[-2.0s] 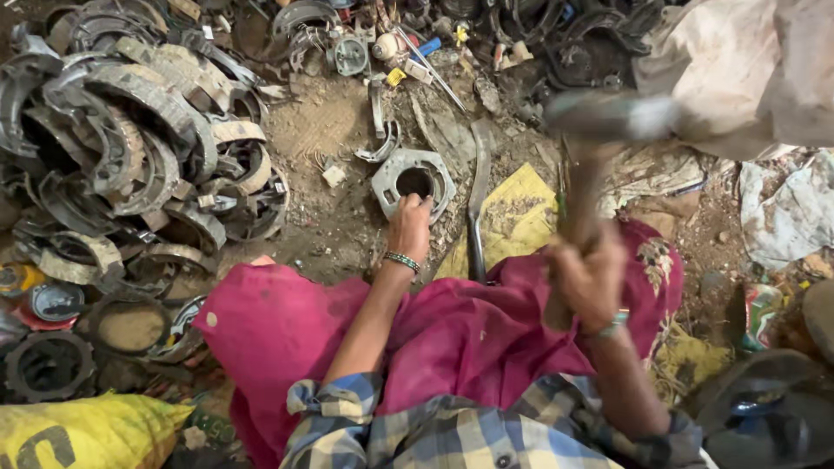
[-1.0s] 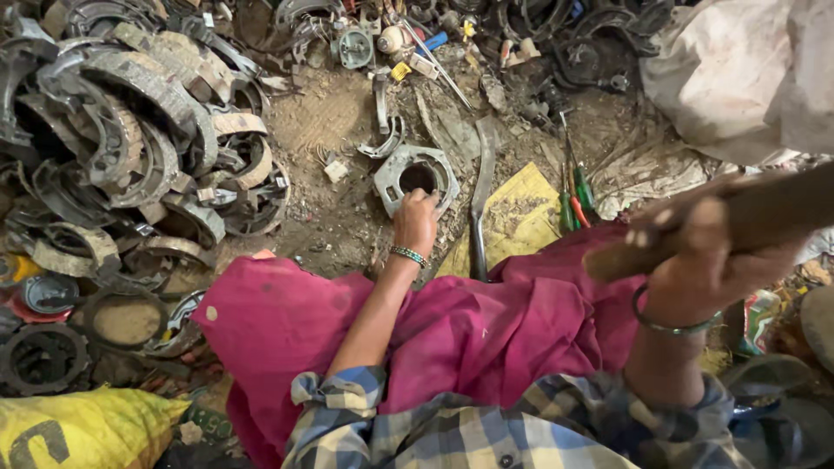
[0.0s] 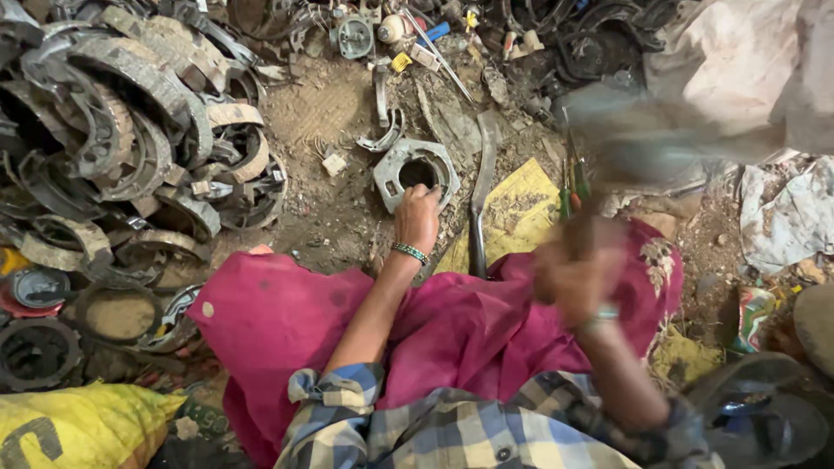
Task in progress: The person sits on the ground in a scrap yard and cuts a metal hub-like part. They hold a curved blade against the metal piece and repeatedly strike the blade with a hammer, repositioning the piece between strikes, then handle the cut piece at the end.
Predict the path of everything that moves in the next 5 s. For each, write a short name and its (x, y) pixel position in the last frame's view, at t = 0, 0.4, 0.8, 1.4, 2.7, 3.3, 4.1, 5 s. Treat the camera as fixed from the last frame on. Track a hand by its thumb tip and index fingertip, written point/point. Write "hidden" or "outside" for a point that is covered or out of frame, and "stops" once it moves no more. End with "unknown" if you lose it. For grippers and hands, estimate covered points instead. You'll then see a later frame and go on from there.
wooden-handled hammer: (599, 189) (594, 181) (578, 194) (780, 220) (553, 184) (491, 203) (548, 215) (726, 186)
curved metal brake shoe piece: (439, 172) (441, 174) (440, 173) (440, 174) (438, 175) (411, 169) (424, 190) (433, 186)
left hand: (436, 205)/(440, 194) (433, 203)/(439, 192) (433, 206)/(438, 189) (432, 205)/(437, 193) (426, 210)/(428, 207) (415, 206)/(414, 204) (425, 213)/(428, 192) (425, 209)/(431, 195)
right hand: (545, 239)/(551, 235) (568, 254)/(583, 229) (530, 231)/(553, 217) (734, 211)/(730, 202) (541, 239)/(555, 224) (490, 239)/(508, 224) (540, 215)/(532, 220) (619, 208)/(655, 191)

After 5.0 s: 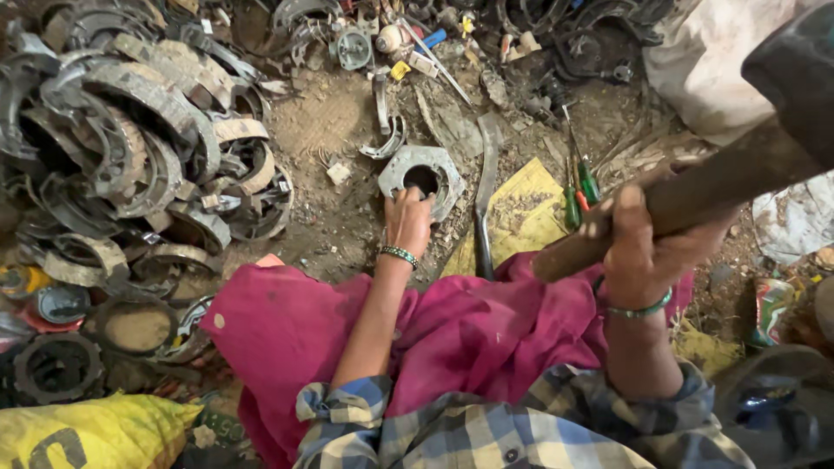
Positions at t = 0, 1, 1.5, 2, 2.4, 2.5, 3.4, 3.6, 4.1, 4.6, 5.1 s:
wooden-handled hammer: (723, 176) (489, 207) (549, 206) (484, 217) (587, 196) (685, 188) (646, 199) (487, 237) (569, 191) (578, 193) (583, 188)
curved metal brake shoe piece: (435, 190) (437, 189) (438, 179) (441, 178) (443, 175) (442, 175) (443, 174) (433, 175) (441, 176) (438, 173) (420, 182)
left hand: (429, 213)/(435, 199) (430, 206)/(433, 200) (428, 209)/(430, 199) (429, 206)/(433, 198) (431, 208)/(438, 189) (432, 208)/(438, 190) (440, 208)/(440, 190) (432, 199)/(431, 187) (445, 210)/(436, 178) (443, 204)/(441, 176) (404, 184)/(409, 170)
right hand: (617, 203)/(653, 184) (491, 228)/(505, 206) (531, 229)/(548, 209) (494, 246)/(509, 221) (555, 236)/(578, 210) (599, 213)/(628, 195) (563, 223)/(581, 207) (484, 259)/(497, 235) (555, 178)/(551, 181) (568, 170)/(568, 172) (506, 209)/(515, 206)

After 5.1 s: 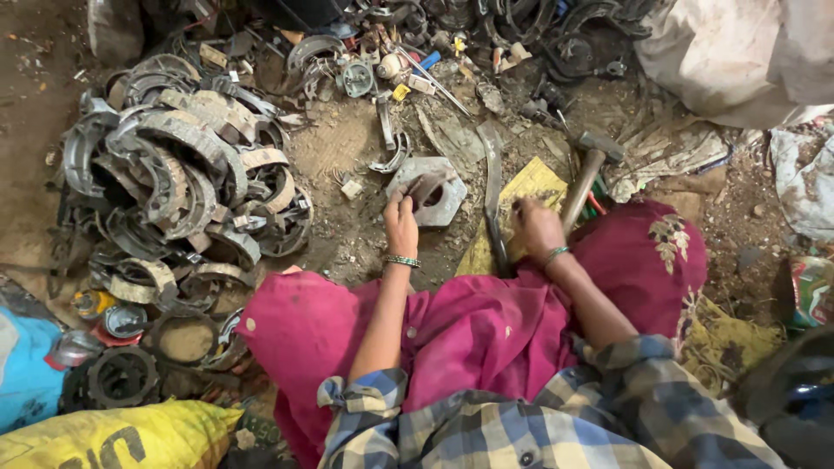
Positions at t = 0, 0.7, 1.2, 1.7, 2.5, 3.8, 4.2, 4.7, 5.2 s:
long curved blade: (493, 198) (497, 200) (518, 161) (506, 180) (478, 197) (478, 195) (766, 156) (689, 75) (540, 144)
curved metal brake shoe piece: (424, 189) (438, 199) (437, 200) (433, 198) (437, 199) (441, 203) stops
left hand: (409, 191)/(413, 179) (431, 209)/(416, 184) (433, 217)/(421, 195) (423, 209)/(420, 190) (426, 207)/(422, 190) (423, 211)/(425, 193) (429, 213)/(427, 194) stops
right hand: (507, 206)/(516, 202) (493, 225)/(497, 228) (497, 225)/(502, 225) (506, 233)/(508, 223) (507, 245)/(509, 238) (495, 245)/(503, 232) (612, 170)/(622, 160) (582, 177)/(586, 173) (529, 218)/(541, 205)

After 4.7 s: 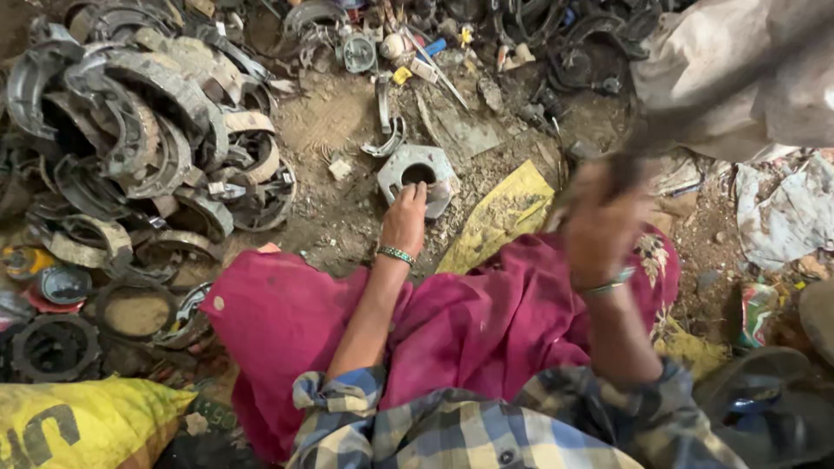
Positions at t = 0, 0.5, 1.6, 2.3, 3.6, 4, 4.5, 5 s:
long curved blade: (697, 98) (536, 148) (501, 184) (458, 179) (458, 175) (772, 155) (598, 123) (512, 174)
right hand: (587, 184)/(590, 181) (521, 220)/(533, 208) (504, 220)/(520, 205) (494, 215)/(494, 223) (487, 221)/(493, 224) (664, 169)/(667, 155) (557, 191)/(564, 188) (496, 228)/(509, 221)

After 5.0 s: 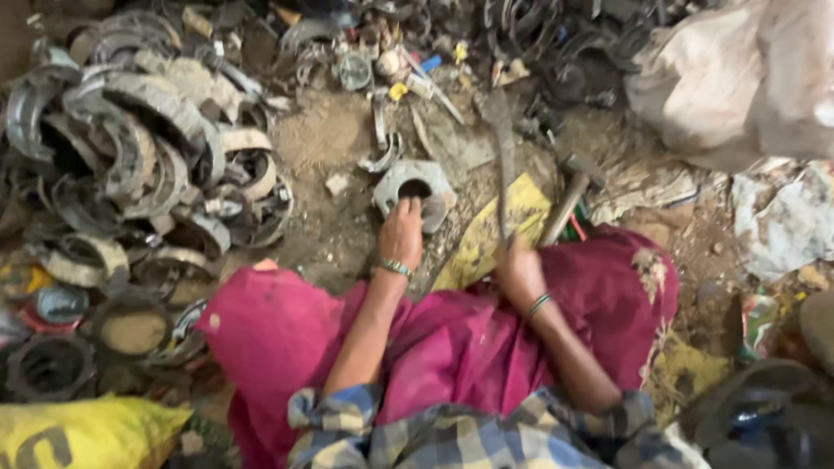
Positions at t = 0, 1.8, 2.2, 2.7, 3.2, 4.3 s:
long curved blade: (507, 189) (452, 194) (732, 169) (504, 179) (476, 196) (475, 205)
curved metal brake shoe piece: (434, 207) (430, 209) (434, 209) (423, 199) (424, 196) (413, 207)
left hand: (417, 218)/(416, 199) (413, 217)/(415, 199) (414, 222)/(418, 206) (402, 212)/(404, 200) (423, 218)/(408, 185) (408, 195)/(403, 181)
right hand: (493, 243)/(505, 235) (497, 241)/(497, 240) (616, 197)/(614, 193) (487, 237)/(503, 231) (472, 239)/(484, 240) (469, 247)/(483, 240)

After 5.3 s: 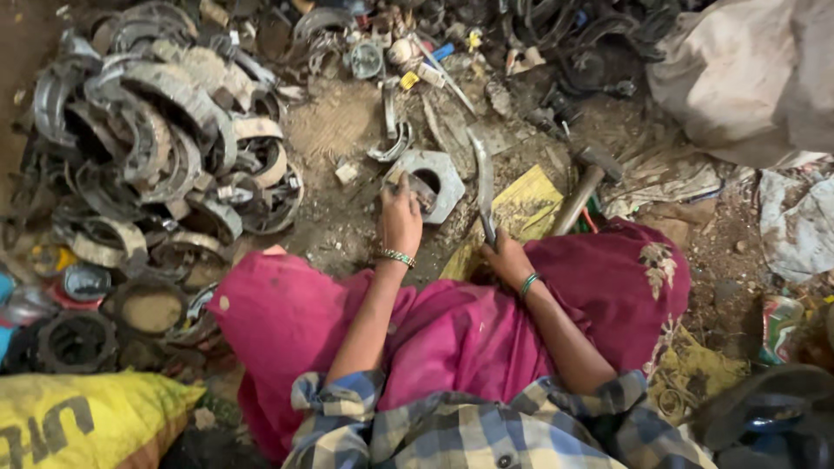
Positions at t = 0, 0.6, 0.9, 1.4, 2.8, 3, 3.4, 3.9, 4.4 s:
long curved blade: (485, 199) (484, 202) (482, 200) (484, 205) (481, 190) (521, 156) (577, 177) (726, 179) (630, 111)
curved metal brake shoe piece: (416, 190) (420, 194) (421, 186) (428, 199) (435, 203) stops
left hand: (413, 194)/(404, 169) (394, 190)/(409, 164) (415, 197)/(402, 176) (420, 211)/(412, 184) (424, 209)/(423, 188) (424, 206)/(425, 192) (426, 208)/(425, 188) (422, 210)/(425, 204) (421, 208)/(424, 193)
right hand: (473, 240)/(489, 232) (476, 233)/(489, 234) (478, 232)/(483, 236) (481, 236)/(480, 239) (500, 239)/(506, 231) (512, 232)/(525, 221) (519, 220)/(522, 217) (596, 197)/(614, 185) (558, 203)/(572, 196)

